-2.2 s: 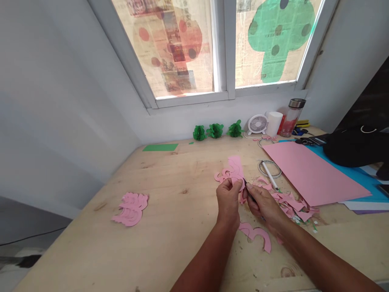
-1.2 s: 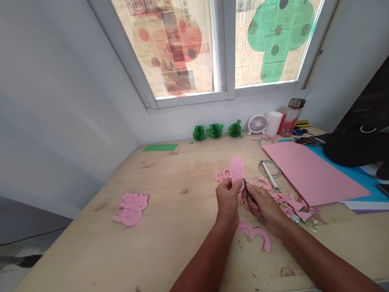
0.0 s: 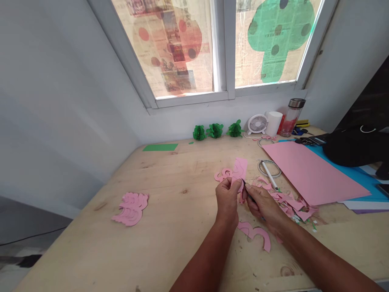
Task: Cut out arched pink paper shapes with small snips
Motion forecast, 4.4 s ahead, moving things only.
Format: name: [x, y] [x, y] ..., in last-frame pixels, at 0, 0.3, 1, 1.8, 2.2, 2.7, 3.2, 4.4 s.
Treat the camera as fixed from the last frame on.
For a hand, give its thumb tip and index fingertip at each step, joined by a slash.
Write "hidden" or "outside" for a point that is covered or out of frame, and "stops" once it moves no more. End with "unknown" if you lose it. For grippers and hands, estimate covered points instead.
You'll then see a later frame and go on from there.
left hand: [243, 180]/[239, 189] [245, 181]/[241, 190] [244, 180]/[241, 189] [242, 180]/[238, 187] [243, 178]/[239, 186] [244, 180]/[240, 187] [239, 175]/[236, 183] [240, 177]/[237, 180]
right hand: [246, 183]/[246, 199] [246, 183]/[245, 199] [246, 183]/[245, 199] [246, 184]/[245, 199] [246, 183]/[245, 200] [246, 184]/[245, 199] [244, 185]/[244, 201] [249, 182]/[255, 201]

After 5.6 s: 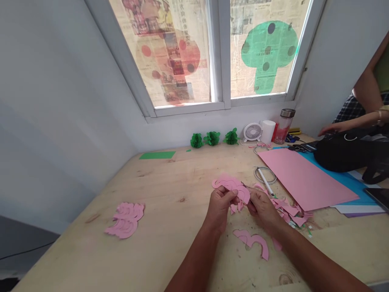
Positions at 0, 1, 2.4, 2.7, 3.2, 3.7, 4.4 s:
right hand: [246, 188]/[245, 203] [243, 192]/[245, 208] [243, 197]/[242, 208] [243, 197]/[242, 208] [243, 195]/[250, 212] [242, 197]/[248, 211] [243, 196]/[246, 212]

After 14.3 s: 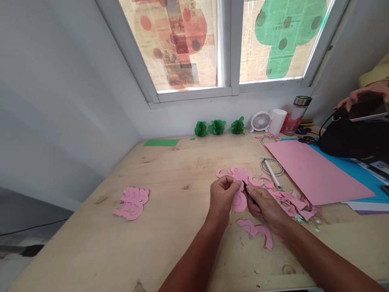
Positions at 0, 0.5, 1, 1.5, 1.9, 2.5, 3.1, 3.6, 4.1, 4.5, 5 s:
pink paper strip with drawn arches: [240, 188] [240, 189] [240, 189] [240, 189] [240, 190] [241, 190] [246, 194] stops
right hand: [246, 186]/[252, 202] [246, 187]/[248, 202] [246, 186]/[247, 202] [245, 186]/[249, 202] [245, 186]/[249, 202] [245, 186]/[249, 202] [249, 186]/[251, 202] [248, 186]/[245, 202] [248, 188]/[244, 200] [247, 187]/[248, 202] [246, 188]/[250, 204]

